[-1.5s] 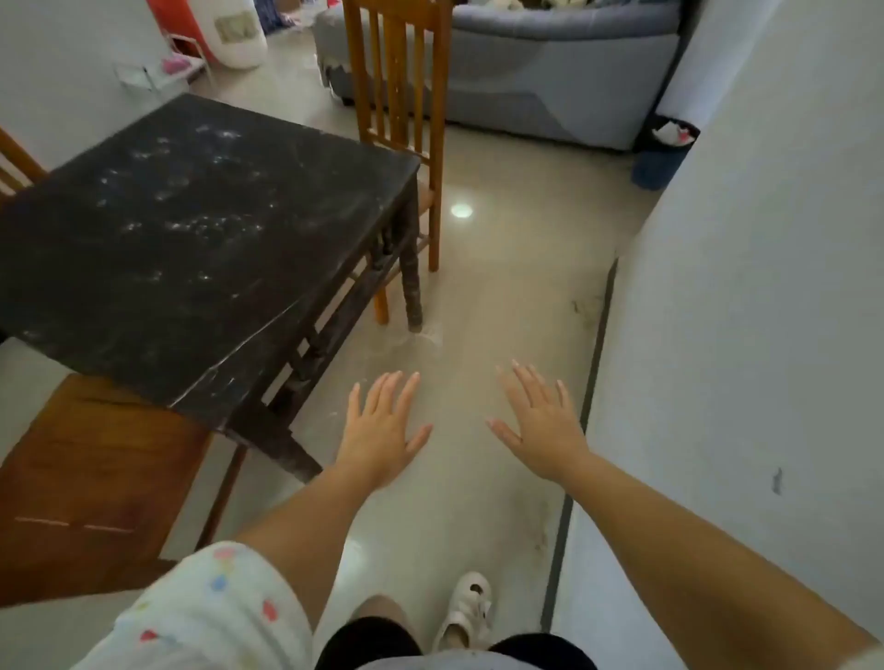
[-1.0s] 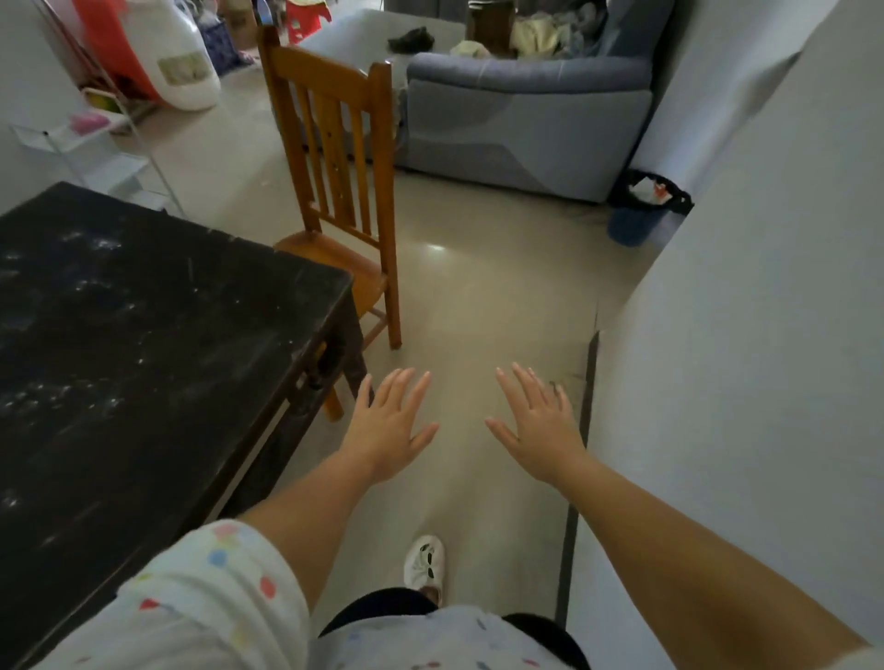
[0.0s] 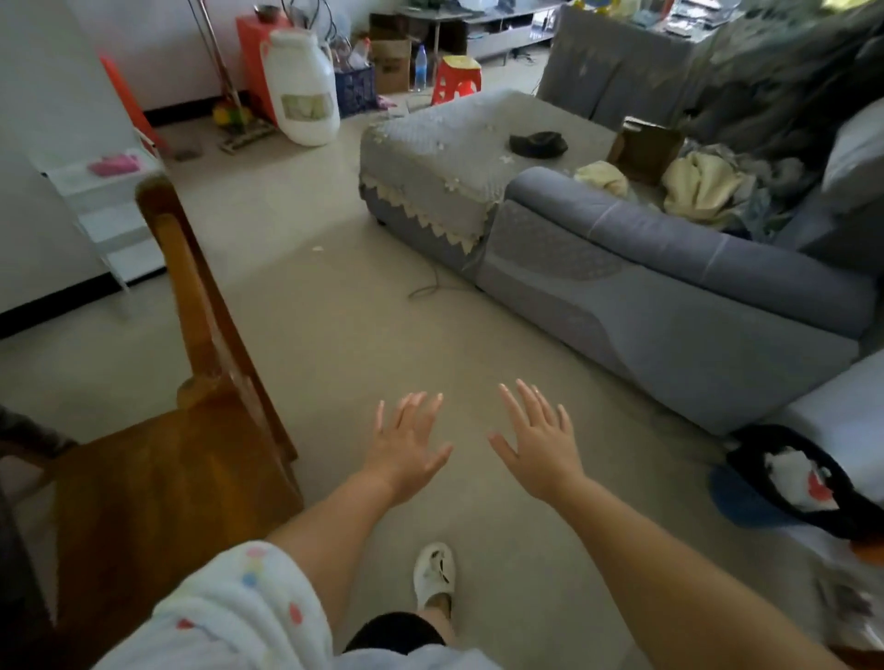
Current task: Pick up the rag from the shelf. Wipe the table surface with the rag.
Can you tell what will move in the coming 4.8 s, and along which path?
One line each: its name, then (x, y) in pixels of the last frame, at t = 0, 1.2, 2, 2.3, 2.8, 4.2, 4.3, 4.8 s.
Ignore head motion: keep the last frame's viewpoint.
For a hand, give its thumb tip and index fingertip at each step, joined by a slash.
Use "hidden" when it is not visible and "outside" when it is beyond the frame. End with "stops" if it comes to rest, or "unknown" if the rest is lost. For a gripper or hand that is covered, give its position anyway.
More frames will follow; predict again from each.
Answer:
pink rag: (115, 166) (115, 166) (115, 166) (120, 169) (84, 137) (340, 241) (351, 260) (396, 439)
left hand: (450, 441)/(435, 386) (184, 131)/(161, 135) (103, 153)/(81, 153) (117, 188)/(97, 182) (74, 151)/(53, 153) (405, 234)/(417, 255) (416, 250)/(428, 271) (478, 411)/(507, 466)
right hand: (495, 431)/(504, 382) (222, 124)/(221, 124) (108, 150)/(98, 140) (113, 171)/(113, 171) (83, 131)/(74, 134) (335, 229)/(335, 249) (343, 252)/(345, 267) (386, 428)/(394, 459)

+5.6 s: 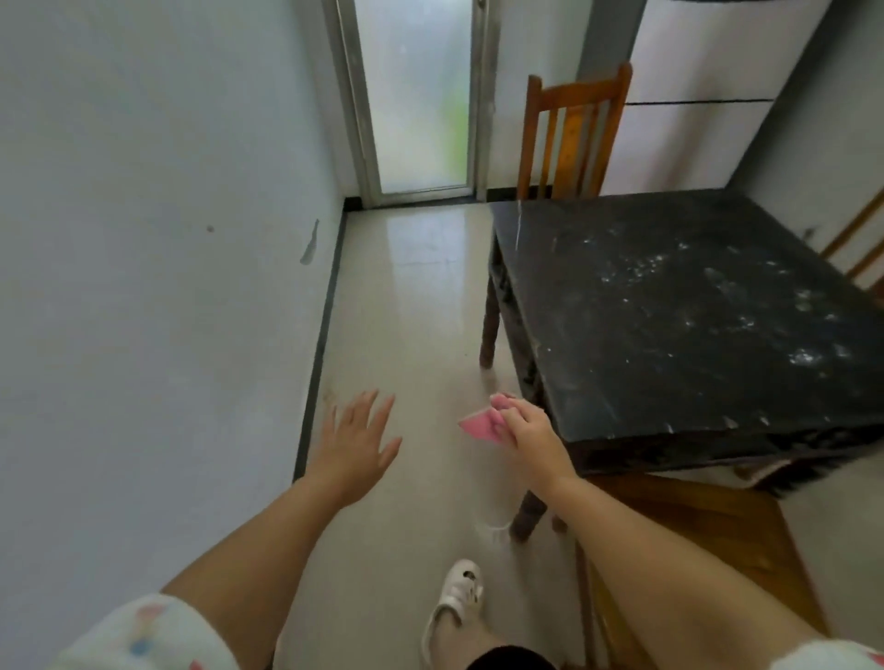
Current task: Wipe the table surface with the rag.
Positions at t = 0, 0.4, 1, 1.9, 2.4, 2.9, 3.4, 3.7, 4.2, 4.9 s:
pink rag: (488, 421) (548, 302) (640, 310) (766, 331) outside outside (729, 317) (857, 296) (818, 269) (804, 254)
left hand: (400, 434)/(387, 389) (464, 298)/(465, 271) (590, 266)/(614, 254) (718, 287)/(732, 285) (716, 290)/(731, 285) (717, 286)/(728, 285) (717, 282)/(728, 284) (716, 285)/(728, 286) (683, 242)/(693, 236) (687, 240)/(696, 234)
right hand: (495, 417)/(490, 404) (555, 299)/(554, 291) (645, 311)/(664, 307) (766, 335)/(794, 328) outside outside (722, 324)/(713, 308) (856, 299)/(864, 292) (819, 269)/(821, 261) (800, 259)/(798, 254)

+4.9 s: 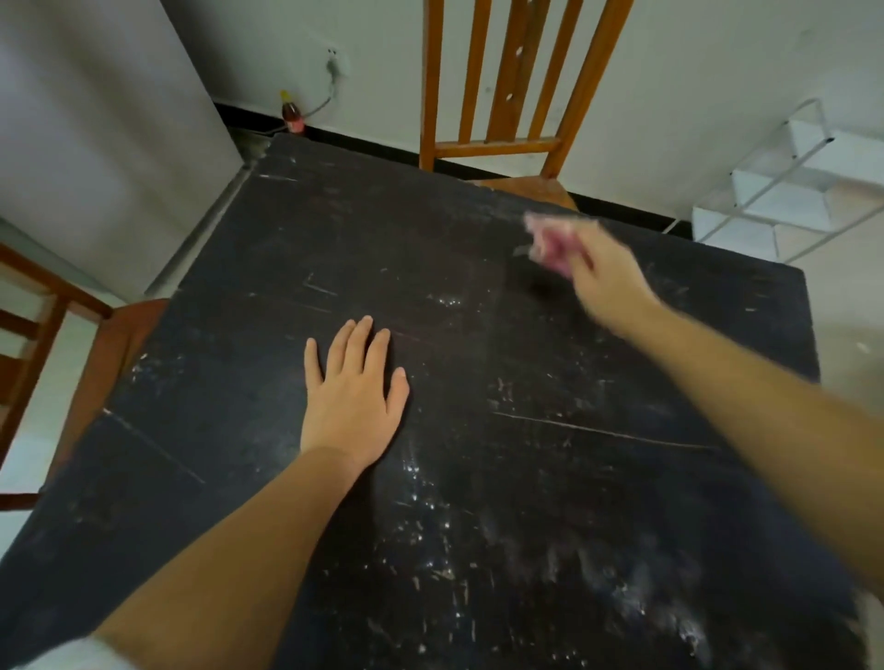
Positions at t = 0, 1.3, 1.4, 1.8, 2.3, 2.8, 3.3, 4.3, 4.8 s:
pink rag: (555, 243) (395, 263) (428, 187) (313, 416) (303, 316) (308, 149) (153, 375) (222, 582) (356, 368)
left hand: (398, 364)/(381, 321) (246, 365)/(242, 329) (245, 367)/(242, 332) (233, 370)/(237, 342) (224, 368)/(231, 329) (118, 424)/(105, 386) (70, 427)/(34, 378) (146, 438)/(149, 387) (258, 414)/(257, 372)
right hand: (563, 257)/(542, 243) (407, 270)/(378, 250) (432, 189)/(426, 175) (331, 426)/(290, 399) (317, 341)/(276, 303) (313, 153)/(321, 145) (176, 377)/(117, 362) (232, 633)/(203, 593) (374, 390)/(345, 358)

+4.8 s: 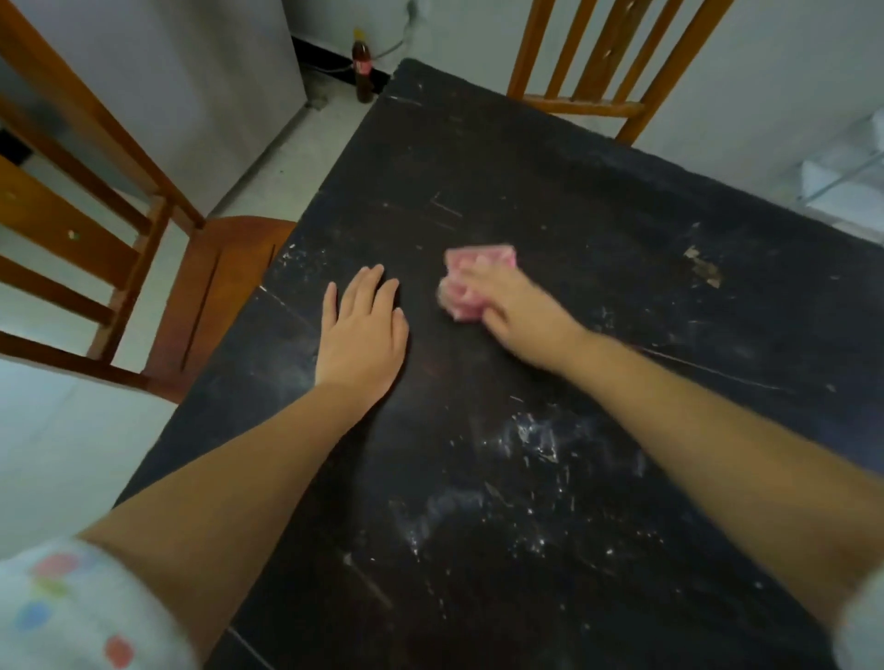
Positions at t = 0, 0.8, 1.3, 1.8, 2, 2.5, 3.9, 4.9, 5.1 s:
pink rag: (474, 279) (519, 504) (582, 361) (674, 262) (647, 479) (691, 357) outside outside outside
left hand: (394, 305)/(389, 271) (404, 308)/(391, 271) (404, 309)/(391, 271) (579, 369)/(572, 333) (592, 372)/(574, 341) (589, 377)/(577, 336) (633, 399)/(616, 363) outside/(660, 605) outside
right hand: (489, 300)/(463, 269) (537, 541)/(484, 514) (598, 388)/(571, 351) (676, 286)/(657, 254) (651, 515)/(606, 481) (704, 390)/(683, 343) outside outside/(838, 651) outside

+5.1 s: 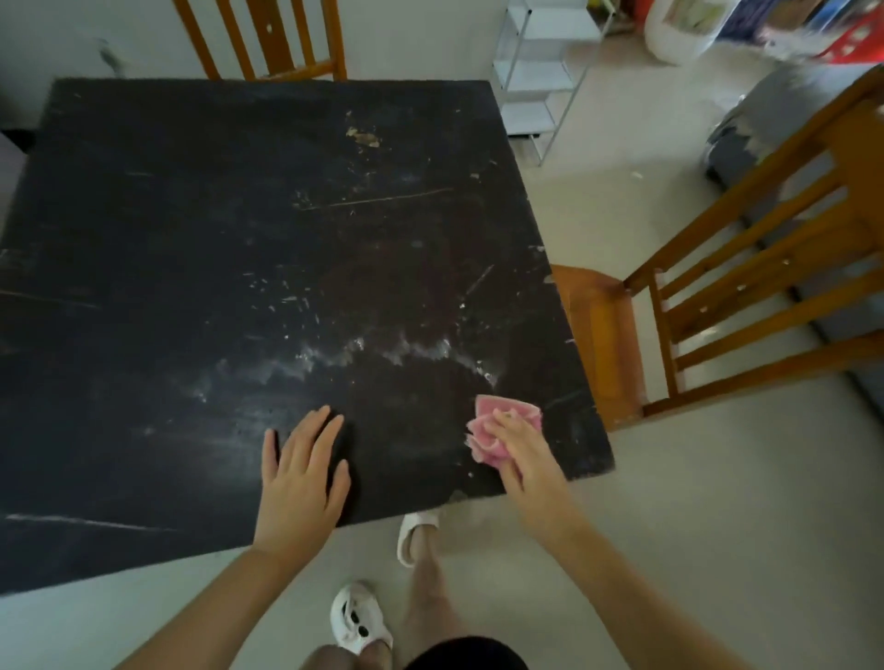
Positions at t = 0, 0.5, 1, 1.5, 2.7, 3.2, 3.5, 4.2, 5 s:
pink rag: (500, 428) (453, 457) (455, 398) (454, 296) (333, 251) (258, 301) (224, 410) (173, 480) outside
left hand: (342, 451)/(336, 423) (328, 454)/(318, 424) (327, 450)/(312, 423) (321, 448)/(303, 424) (158, 452)/(134, 434) (150, 449)/(132, 434) (135, 458)/(123, 435) (15, 487)/(12, 473) outside
right hand: (492, 454)/(472, 424) (438, 481)/(420, 451) (454, 415)/(436, 387) (448, 317)/(440, 282) (330, 268)/(315, 243) (272, 307)/(232, 288) (251, 430)/(198, 415) (190, 485)/(143, 493) (4, 425)/outside

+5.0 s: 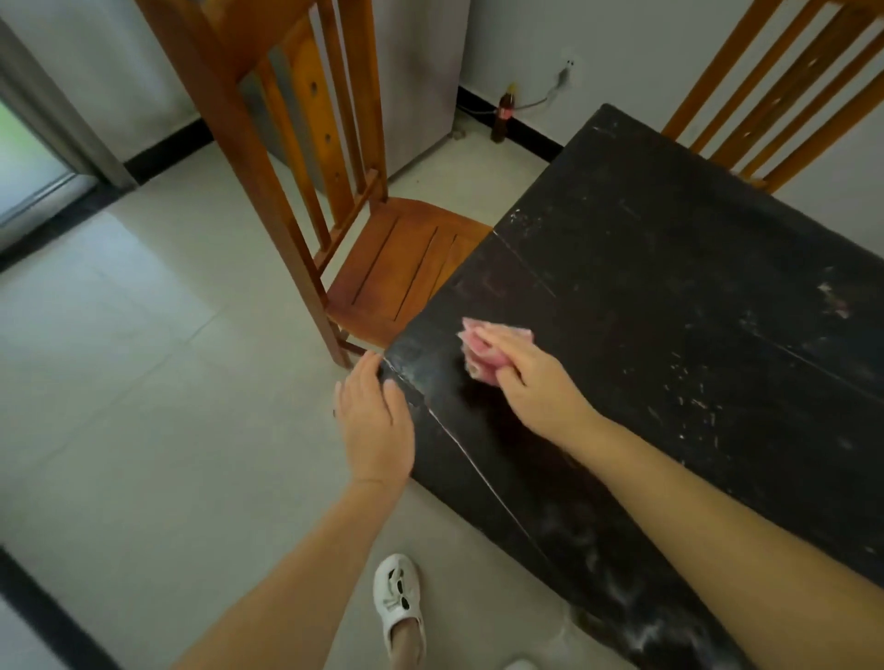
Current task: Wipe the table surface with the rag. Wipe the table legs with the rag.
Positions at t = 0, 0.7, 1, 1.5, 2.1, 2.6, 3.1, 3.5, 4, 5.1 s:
pink rag: (492, 349) (438, 439) (712, 638) outside outside outside (846, 561) outside outside outside
left hand: (387, 375)/(388, 352) (383, 377)/(389, 380) (559, 474)/(556, 444) (644, 546)/(643, 520) (673, 567)/(673, 521) (689, 581)/(667, 522) (697, 584)/(672, 519) (701, 586)/(674, 519) (684, 576)/(680, 524) outside
right hand: (495, 360)/(467, 317) (422, 473)/(428, 414) (690, 668)/(702, 601) outside outside outside (830, 586)/(841, 537) outside outside outside

